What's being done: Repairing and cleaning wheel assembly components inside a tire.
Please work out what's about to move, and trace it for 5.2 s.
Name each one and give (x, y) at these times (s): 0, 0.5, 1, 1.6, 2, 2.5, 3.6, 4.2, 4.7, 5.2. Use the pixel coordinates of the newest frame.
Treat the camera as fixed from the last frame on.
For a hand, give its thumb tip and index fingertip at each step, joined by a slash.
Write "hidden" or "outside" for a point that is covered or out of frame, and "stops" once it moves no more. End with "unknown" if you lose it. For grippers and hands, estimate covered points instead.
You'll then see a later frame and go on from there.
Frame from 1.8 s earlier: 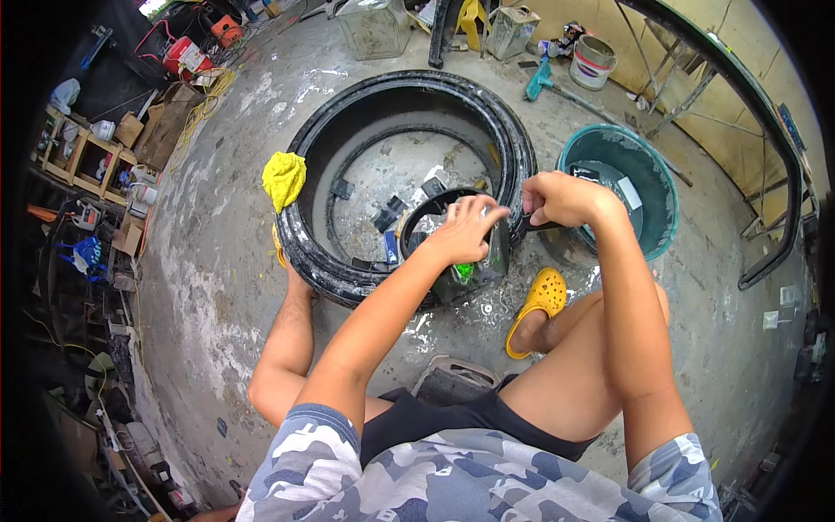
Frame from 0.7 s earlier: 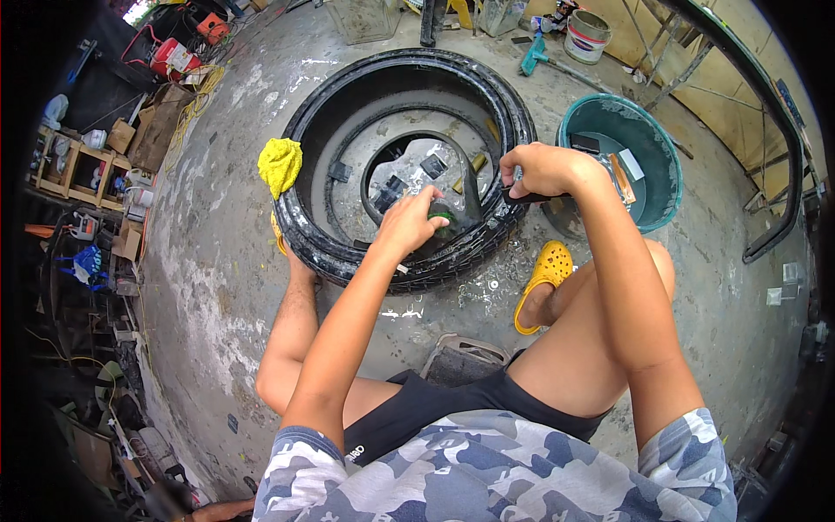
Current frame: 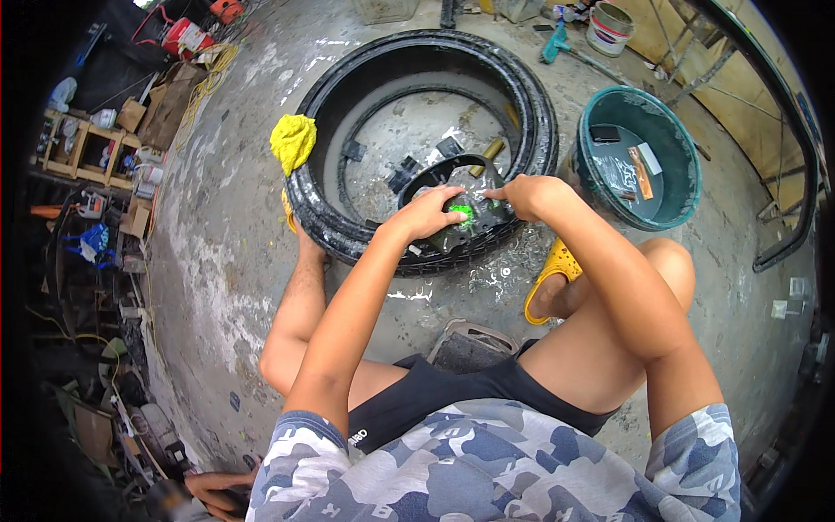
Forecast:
black ring-shaped plastic cover with green patch: (457, 206) (455, 206) (466, 196) (473, 186) (476, 181) (471, 186) (473, 185) (469, 187) (447, 200) (420, 207)
flat black sanding stick: (545, 185) (546, 186) (548, 187) (557, 178) (559, 174) (558, 178) (553, 175) (550, 180) (536, 194) (511, 202)
small white stick: (417, 252) (418, 253) (418, 244) (418, 233) (417, 225) (419, 223) (434, 239) (436, 243) (415, 241) (380, 233)
left hand: (465, 216)/(462, 192) (426, 259)/(418, 245) (440, 240)/(435, 227) (447, 237)/(432, 215) (433, 224)/(415, 219) (441, 225)/(424, 214) (451, 241)/(444, 236) (450, 241)/(433, 239) (428, 238)/(417, 237) (391, 230)/(383, 228)
right hand: (530, 212)/(487, 197) (529, 198)/(494, 190) (537, 194)/(505, 173) (545, 181)/(513, 161) (546, 170)/(512, 159) (545, 176)/(513, 159) (548, 174)/(512, 157) (543, 176)/(507, 162) (514, 200)/(479, 180) (492, 216)/(444, 191)

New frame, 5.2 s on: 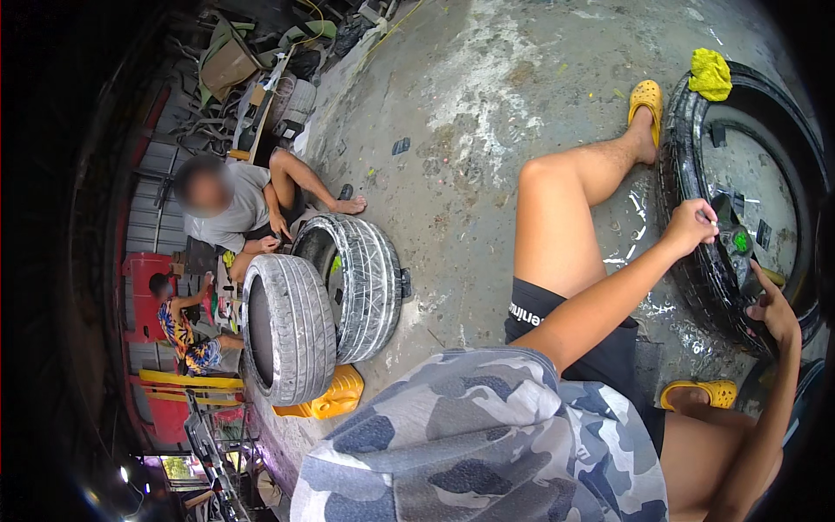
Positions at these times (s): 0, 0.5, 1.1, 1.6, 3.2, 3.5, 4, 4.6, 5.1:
flat black sanding stick: (766, 334) (752, 330) (746, 336) (738, 332) (741, 328) (740, 328) (742, 329) (741, 332) hidden
small white stick: (711, 222) (704, 234) (730, 262) (713, 271) (701, 250) (710, 255) (715, 252) (722, 263) (719, 255)
left hand: (714, 230)/(711, 220) (705, 238)/(705, 229) (727, 263)/(729, 258) (710, 271)/(714, 265) (699, 256)/(699, 249) (705, 257)/(706, 249) (709, 255)/(713, 247) (719, 262)/(723, 254) (717, 256)/(723, 247)
right hand: (753, 321)/(754, 262) (737, 306)/(742, 253) (728, 313)/(731, 263) (723, 311)/(725, 257) stops

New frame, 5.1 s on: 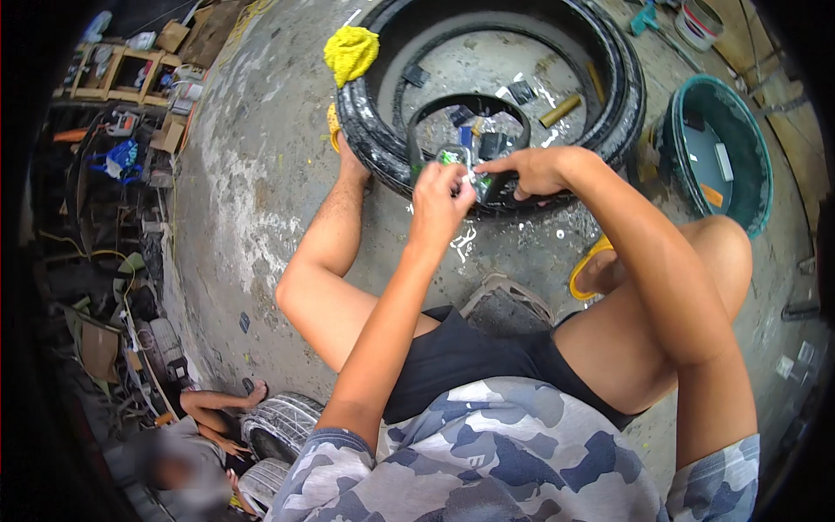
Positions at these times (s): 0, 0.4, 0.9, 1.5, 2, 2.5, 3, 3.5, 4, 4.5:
small white stick: (468, 175) (469, 165) (455, 140) (462, 169) (467, 173) (470, 190) (449, 153) (388, 164) hidden hidden
left hand: (467, 177)/(464, 166) (464, 168)/(461, 160) (448, 140)/(439, 135) (463, 170)/(460, 165) (468, 183)/(466, 175) (465, 190)/(466, 183) (441, 159)/(439, 152) (384, 169)/(383, 159) (451, 211)/(451, 169) (458, 191)/(457, 134)
right hand: (521, 199)/(477, 169) (524, 194)/(474, 168) (522, 189)/(470, 169) (519, 191)/(471, 169) (513, 194)/(471, 167) (519, 187)/(473, 168) (517, 185)/(471, 164) (519, 187)/(473, 168) (513, 178)/(469, 167) (492, 162)/(484, 153)

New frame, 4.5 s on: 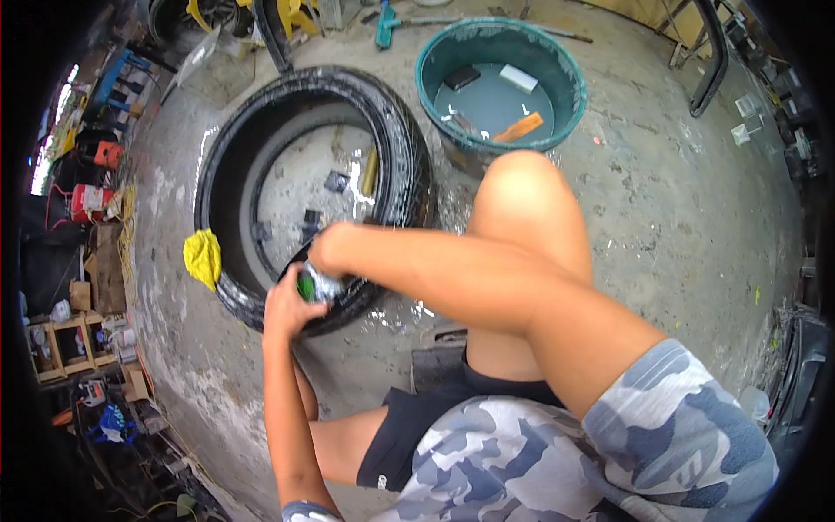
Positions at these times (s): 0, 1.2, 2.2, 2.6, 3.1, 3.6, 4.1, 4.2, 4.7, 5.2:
black ring-shaped plastic cover with green patch: (313, 277) (339, 252) stops
flat black sanding stick: hidden (365, 241) (370, 242) (378, 225) (363, 234) (367, 227) (381, 222) (376, 231) (367, 191) (400, 208)
left hand: (332, 306)/(303, 266) (330, 225)/(340, 235) (332, 223)/(342, 231) stops
right hand: (334, 270)/(329, 265) (366, 243)/(356, 226) (372, 240)/(362, 226) (373, 224)/(370, 212) (371, 237)/(358, 224) (367, 228)/(359, 216) (378, 226)/(373, 217) (374, 230)/(366, 219) (369, 196)/(370, 187) (378, 191)/(376, 179)

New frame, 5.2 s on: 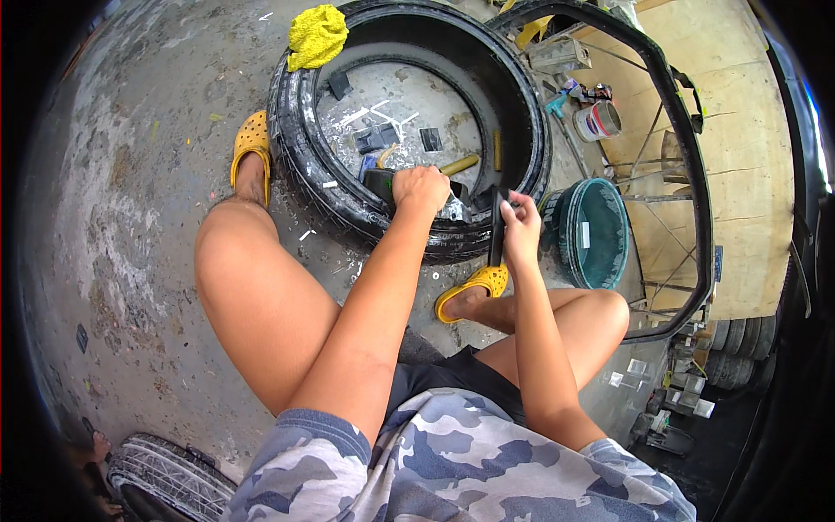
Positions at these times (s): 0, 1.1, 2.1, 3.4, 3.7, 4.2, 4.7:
black ring-shaped plastic cover with green patch: (415, 191) (427, 194) (426, 197) (435, 187) (428, 189) stops
flat black sanding stick: (497, 227) (481, 204) (478, 230) hidden hidden hidden (492, 192)
left hand: (441, 176)/(430, 185) (457, 183)/(434, 192) (458, 183)/(438, 196) (468, 180)/(450, 188) (458, 185)/(439, 194) (454, 185)/(431, 191) (452, 191)/(430, 181)
right hand: (501, 204)/(505, 195) (480, 216)/(486, 203) (477, 233)/(484, 217) (315, 34)/(404, 43) (442, 189)/(509, 148) (568, 221)/(575, 222) (493, 203)/(494, 187)

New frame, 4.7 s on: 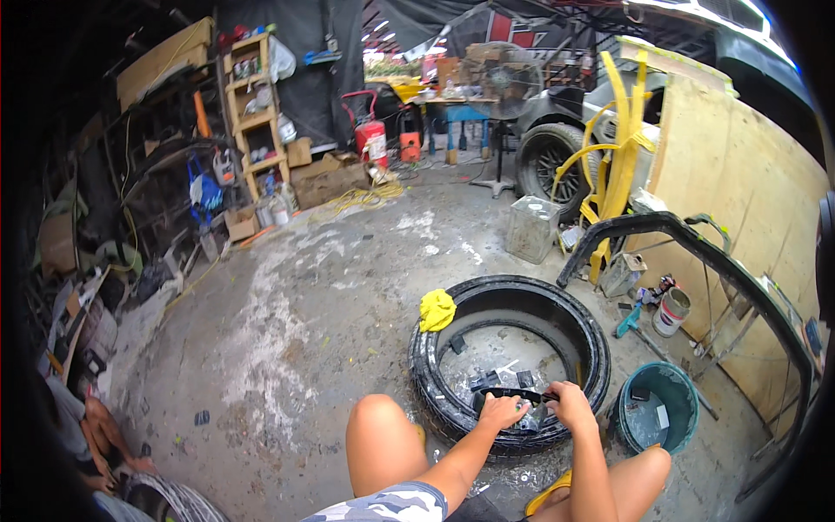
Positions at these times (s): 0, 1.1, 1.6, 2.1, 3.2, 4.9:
flat black sanding stick: (549, 397) hidden hidden (647, 415) (553, 420) (560, 414)
right hand: (550, 404)/(550, 393) (576, 374)/(573, 366) (642, 421)/(637, 411) (641, 417)/(647, 408) (551, 421)/(555, 409) (554, 417)/(559, 404)

